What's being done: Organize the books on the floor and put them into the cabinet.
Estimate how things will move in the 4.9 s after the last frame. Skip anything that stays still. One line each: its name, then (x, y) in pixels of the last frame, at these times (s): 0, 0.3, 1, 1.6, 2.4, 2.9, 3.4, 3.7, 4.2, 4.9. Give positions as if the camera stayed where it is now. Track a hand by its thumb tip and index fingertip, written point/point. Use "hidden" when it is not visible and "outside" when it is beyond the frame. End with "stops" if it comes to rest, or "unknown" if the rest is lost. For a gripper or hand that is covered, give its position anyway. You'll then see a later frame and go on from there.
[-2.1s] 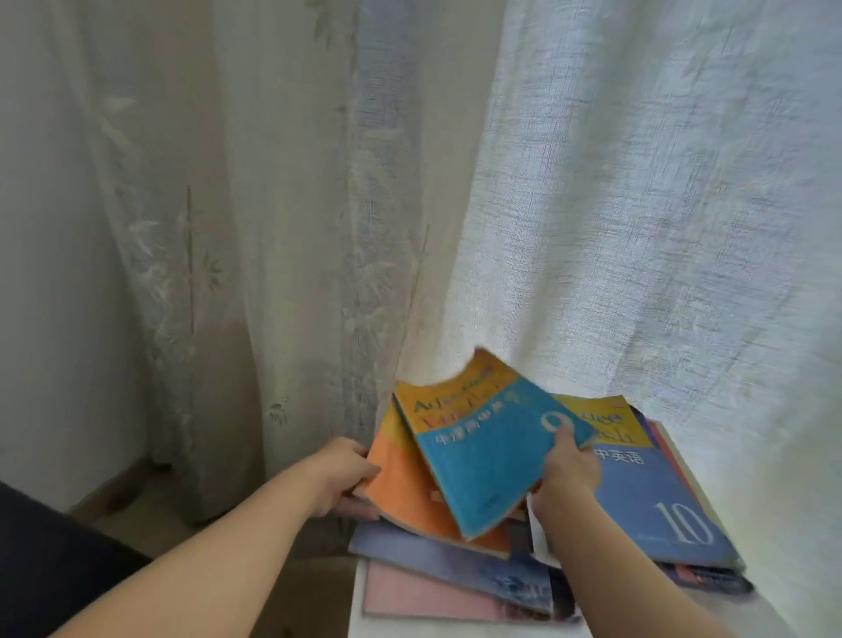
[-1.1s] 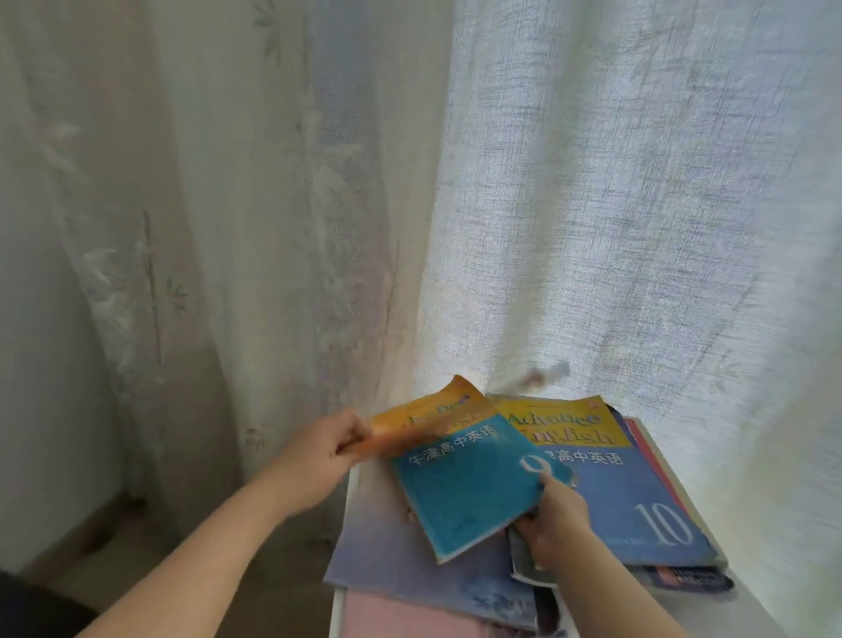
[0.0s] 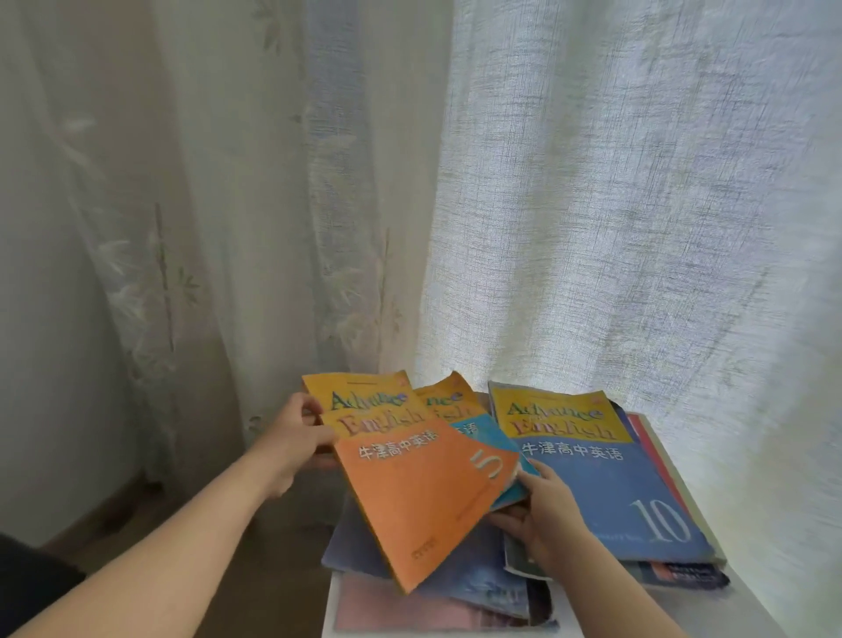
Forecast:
teal and yellow English textbook 9: (471, 428) (460, 387) hidden hidden hidden hidden hidden hidden hidden hidden
orange and yellow English textbook 5: (408, 467) (434, 457) (406, 475) (423, 484) (409, 574) hidden hidden hidden hidden hidden
blue and yellow English textbook 10: (592, 474) (592, 474) (592, 474) (586, 476) (405, 466) (409, 351) (407, 398) (397, 443) hidden outside
left hand: (337, 436)/(326, 411) (383, 421)/(364, 397) (345, 468)/(345, 427) (366, 464)/(369, 433) (394, 451)/(372, 455) (377, 384)/(365, 353) (378, 387)/(372, 370) (348, 409)/(336, 390) outside/(455, 622) outside
right hand: (510, 469)/(501, 462) (494, 466)/(495, 461) (530, 461)/(528, 488) (550, 422)/(548, 412) (453, 482)/(473, 453) (460, 378)/(473, 357) (446, 396)/(455, 389) (437, 430)/(441, 414) outside outside

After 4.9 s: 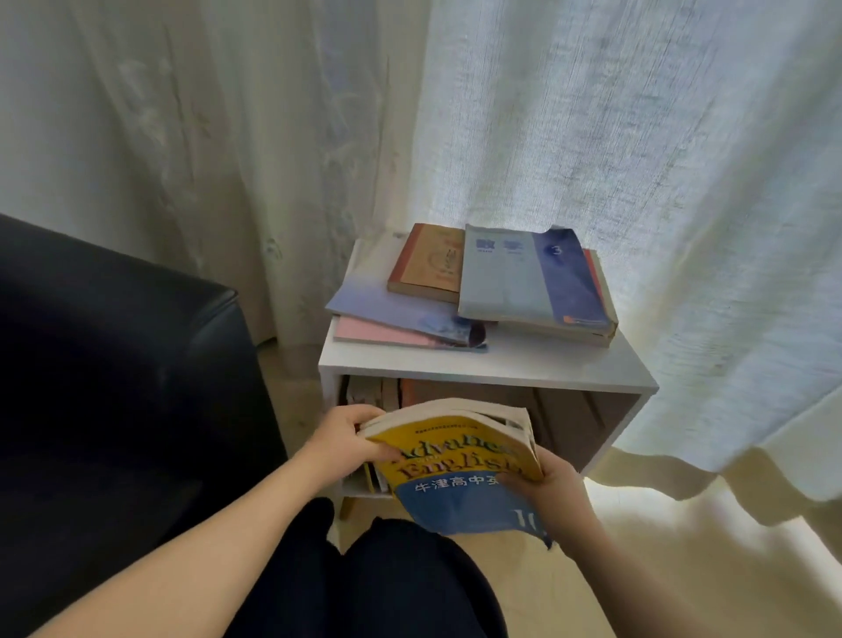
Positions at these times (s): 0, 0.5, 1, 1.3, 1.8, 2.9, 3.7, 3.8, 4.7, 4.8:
blue and yellow English textbook 10: (460, 471) (428, 475) (432, 459) (404, 472) (425, 452) (437, 443) (437, 440) (438, 440) (433, 429) (433, 429)
left hand: (401, 453)/(402, 425) (402, 454)/(395, 445) (411, 426)/(400, 432) (391, 436)/(380, 440) (400, 414)/(392, 425) (422, 400)/(420, 418) (415, 420)/(418, 427) (414, 408)/(419, 417) (415, 279)/(425, 283) (419, 285)/(424, 277)
right hand: (496, 469)/(493, 461) (461, 464)/(465, 459) (476, 469)/(486, 461) (480, 440)/(483, 430) (468, 480)/(475, 473) (480, 489)/(477, 493) (477, 467)/(471, 473) (477, 455)/(472, 458) (472, 296)/(477, 275) (458, 320)/(474, 286)

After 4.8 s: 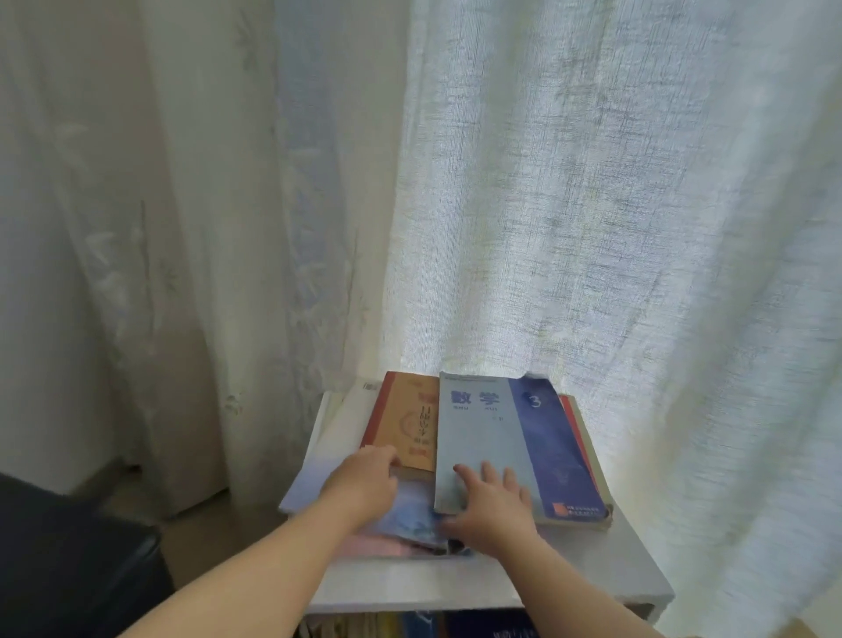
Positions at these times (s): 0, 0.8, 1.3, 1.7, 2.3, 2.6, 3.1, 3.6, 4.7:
grey and navy math textbook 3: (513, 445) (477, 437) (418, 452) (407, 468) (405, 471) (396, 462) (416, 459) outside outside
left hand: (391, 472)/(397, 455) (420, 424)/(424, 431) (367, 452)/(373, 437) (356, 473)/(356, 462) (347, 470)/(355, 465) (333, 456)/(336, 443) (334, 454)/(345, 440) outside outside
right hand: (439, 517)/(454, 463) (443, 463)/(430, 448) (483, 458)/(490, 424) (501, 465)/(510, 446) (494, 481)/(513, 437) (486, 489)/(513, 442) (459, 500)/(470, 477) outside outside

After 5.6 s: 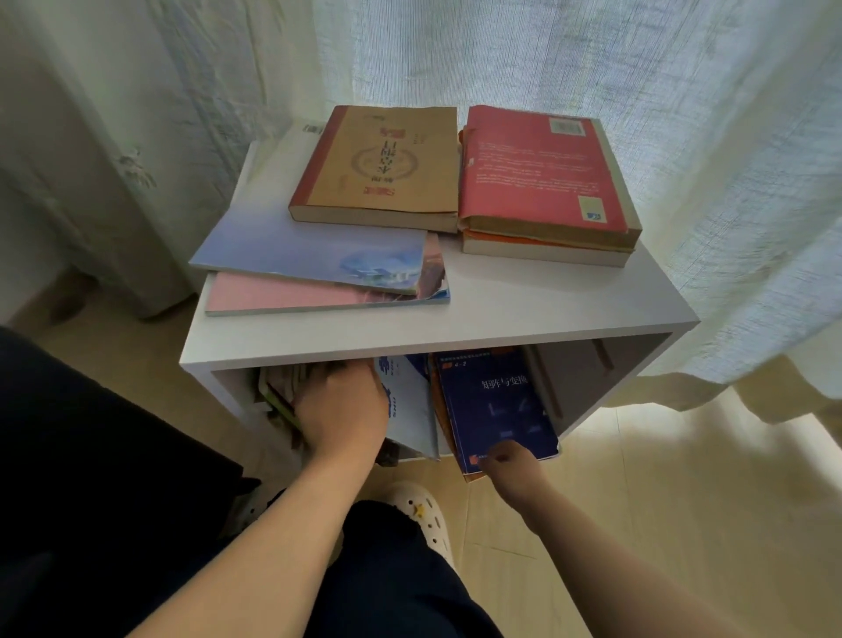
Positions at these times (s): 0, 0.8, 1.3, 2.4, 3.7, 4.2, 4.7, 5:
grey and navy math textbook 3: (408, 404) (409, 400) (405, 401) (394, 441) hidden hidden hidden hidden
brown book with dark red spine: (382, 164) (382, 164) (382, 164) (382, 164) (377, 143) outside (316, 15) (357, 225)
thin dark blue textbook bundle: (497, 405) (500, 419) (518, 408) (480, 446) hidden hidden hidden hidden
left hand: (359, 361)/(362, 377) (353, 371)/(361, 389) (348, 370)/(358, 388) (334, 406)/(335, 391) (344, 172)/(350, 184) (285, 4)/outside outside (295, 191)/(286, 212)
right hand: (479, 457)/(480, 455) (469, 449)/(465, 461) (513, 426)/(500, 419) (456, 405)/(449, 409) (350, 214)/(382, 154) outside (532, 6)/outside (458, 207)/(504, 167)

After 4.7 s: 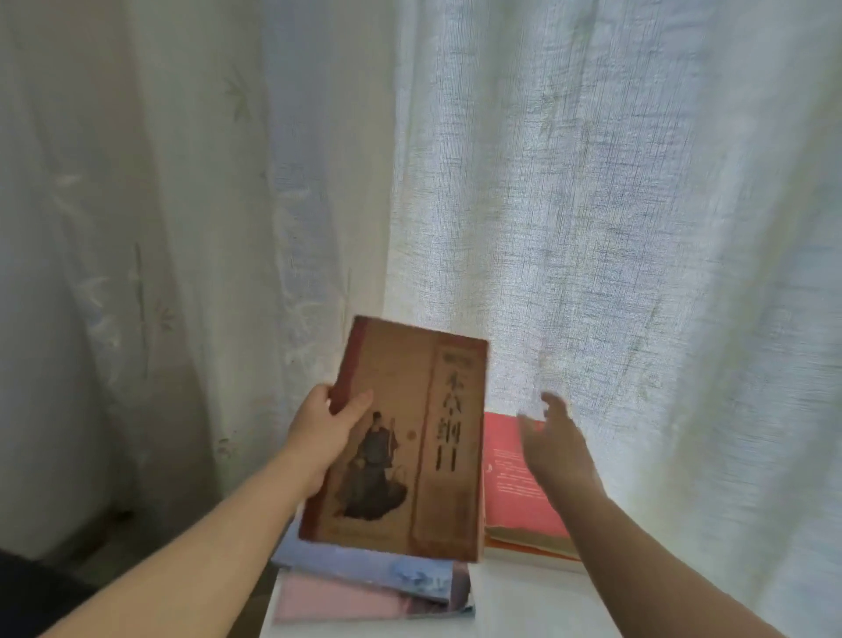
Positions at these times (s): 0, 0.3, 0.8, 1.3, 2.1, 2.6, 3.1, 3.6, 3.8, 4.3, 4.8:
brown book with dark red spine: (404, 438) (402, 526) (404, 533) (404, 532) (392, 578) (392, 578) (392, 578) (409, 487) (415, 455) (404, 429) (426, 529)
thick book with beige front and red back: (524, 480) (524, 480) (549, 484) (550, 485) (418, 407) (411, 449) (426, 507) (406, 554) (419, 552) (425, 522) (432, 566)
left hand: (373, 385)/(356, 389) (357, 493)/(346, 506) (360, 508)/(344, 511) (358, 507)/(333, 500) (395, 377)/(367, 373) (385, 451)/(373, 429) (380, 449)/(369, 465) (377, 514)/(369, 520) (388, 502)/(377, 504) (391, 499)/(361, 449) (406, 568)/(380, 499)
right hand: (520, 412)/(535, 387) (480, 516)/(512, 479) (495, 510)/(484, 459) (512, 513)/(494, 497) (439, 320)/(487, 243) (414, 470)/(446, 416) (441, 464)/(465, 433) (433, 507)/(446, 504) (434, 517)/(444, 522) (454, 499)/(464, 466) (457, 605)/(469, 528)

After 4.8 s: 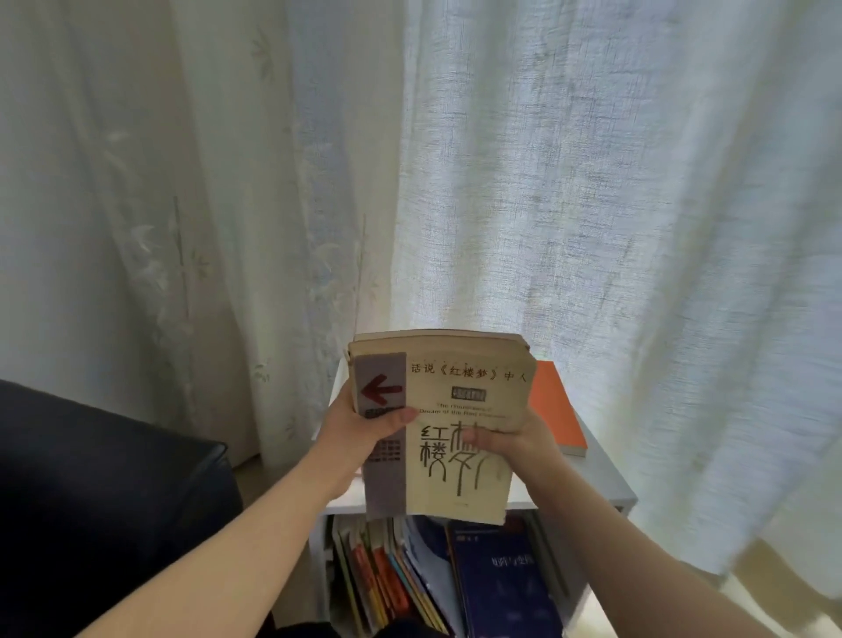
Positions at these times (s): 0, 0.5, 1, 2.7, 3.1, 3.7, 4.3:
brown book with dark red spine: (438, 337) (531, 546) (477, 552) (470, 580) hidden hidden hidden
thick book with beige front and red back: (438, 429) (551, 614) (489, 622) (477, 570) (487, 575) (481, 593) (470, 594)
thin dark blue textbook bundle: (504, 581) hidden hidden (534, 583) (544, 571) (516, 588) (498, 569)
left hand: (421, 415)/(399, 379) (487, 581)/(478, 510) (473, 616)/(452, 573) (469, 527)/(451, 537) (475, 522)/(463, 527) (454, 539)/(450, 549) (470, 545)/(460, 548)
right hand: (457, 441)/(466, 402) (585, 637)/(571, 554) (516, 618)/(534, 581) (526, 614)/(513, 608) (522, 594)/(513, 600) (526, 616)/(522, 622) (492, 595)/(518, 552)

